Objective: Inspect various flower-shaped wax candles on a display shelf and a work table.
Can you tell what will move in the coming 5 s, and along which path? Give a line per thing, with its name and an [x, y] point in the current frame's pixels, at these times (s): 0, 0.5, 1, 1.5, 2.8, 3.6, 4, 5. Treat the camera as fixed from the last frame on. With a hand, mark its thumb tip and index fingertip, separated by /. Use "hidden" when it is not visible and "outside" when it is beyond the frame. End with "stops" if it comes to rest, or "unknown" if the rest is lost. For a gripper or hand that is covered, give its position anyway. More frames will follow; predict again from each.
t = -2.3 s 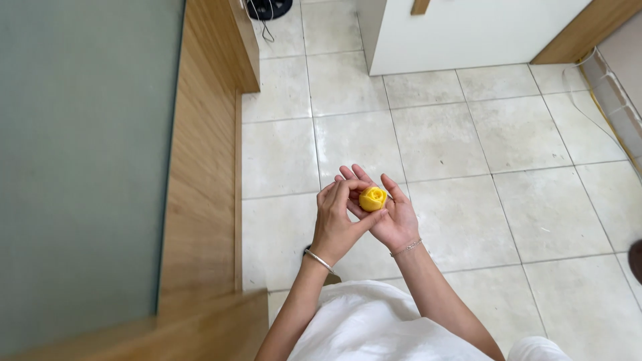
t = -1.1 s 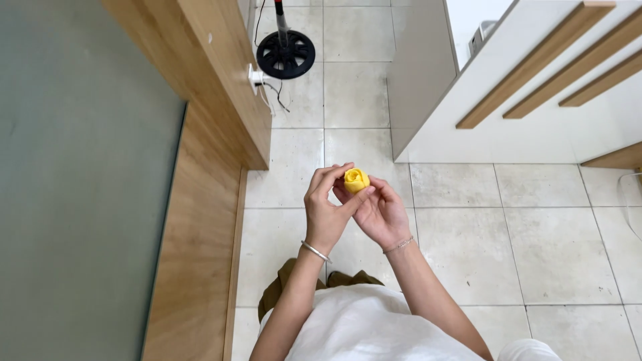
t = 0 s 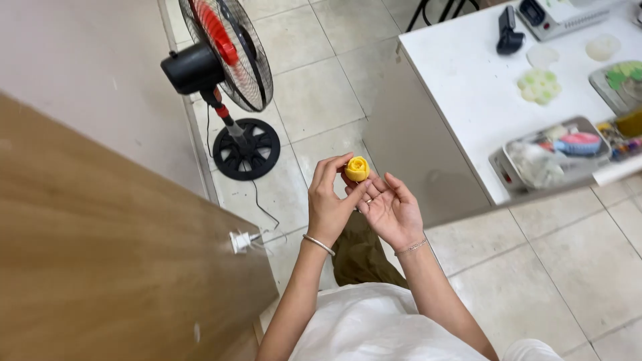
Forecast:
yellow rose-shaped candle: [357, 168] outside outside outside outside outside outside outside
left hand: [365, 183]/[350, 154] [372, 22]/outside outside outside outside outside outside outside
right hand: [389, 175]/[362, 169] [389, 27]/[366, 23] outside outside outside outside outside outside

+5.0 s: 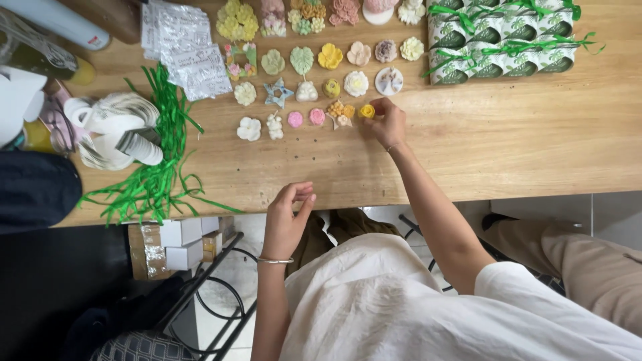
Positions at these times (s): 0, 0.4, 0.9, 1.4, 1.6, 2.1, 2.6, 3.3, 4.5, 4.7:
left hand: [314, 197]/[308, 185] [303, 184]/[298, 170] [305, 177]/[304, 164] [339, 219]/[328, 211] [362, 229]/[344, 228] [393, 321]/[410, 326] outside outside outside outside
right hand: [364, 118]/[372, 105] [364, 115]/[374, 103] [378, 146]/[383, 137] [375, 213]/[371, 215] [391, 232]/[383, 240] [414, 339]/[421, 329] outside outside outside outside

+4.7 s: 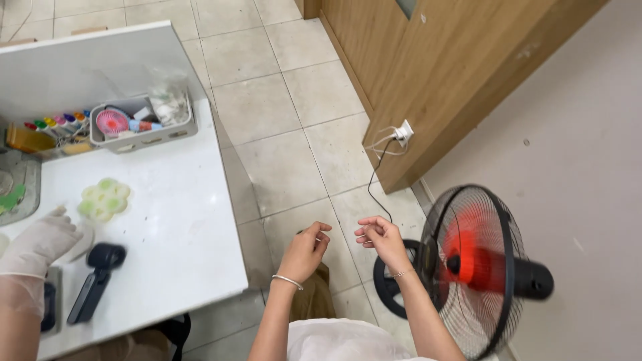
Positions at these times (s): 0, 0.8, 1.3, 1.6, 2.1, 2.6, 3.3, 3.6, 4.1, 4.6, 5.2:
left hand: [324, 239]/[328, 230] [301, 41]/[302, 35] outside outside outside outside outside outside outside outside outside
right hand: [366, 226]/[360, 223] [336, 47]/[332, 49] outside outside outside outside outside outside outside outside outside

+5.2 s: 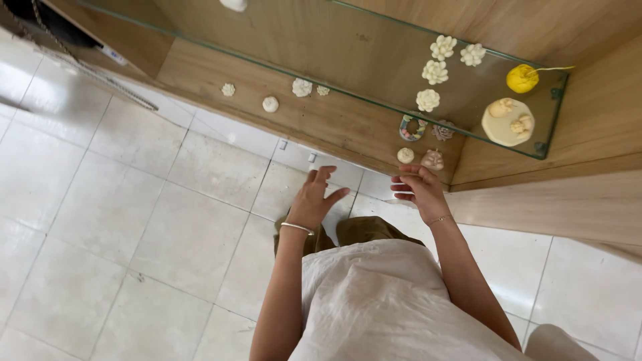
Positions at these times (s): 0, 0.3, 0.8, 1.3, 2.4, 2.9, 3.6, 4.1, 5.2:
white many-petalled flower candle: [302, 87] [302, 87] [302, 87] [314, 84] [429, 285] outside outside outside outside
left hand: [347, 190]/[332, 168] [313, 159]/[306, 138] [301, 105]/[300, 77] [312, 102]/[310, 73] [416, 299]/[428, 269] outside outside outside outside
right hand: [403, 177]/[402, 170] [372, 156]/[370, 151] [337, 158]/[336, 153] [332, 177]/[331, 173] [450, 315]/[434, 282] outside outside outside outside

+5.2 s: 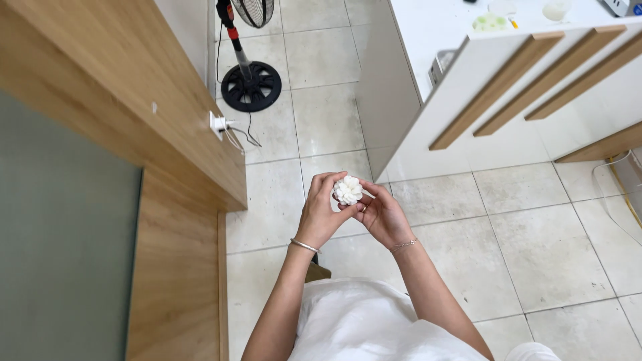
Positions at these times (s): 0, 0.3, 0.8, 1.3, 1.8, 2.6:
white many-petalled flower candle: [347, 190] [318, 119] [323, 15] outside outside outside
left hand: [359, 207]/[343, 173] [325, 130]/[313, 99] [332, 18]/outside outside outside outside
right hand: [372, 185]/[352, 181] [346, 120]/[330, 119] [346, 19]/[334, 20] outside outside outside

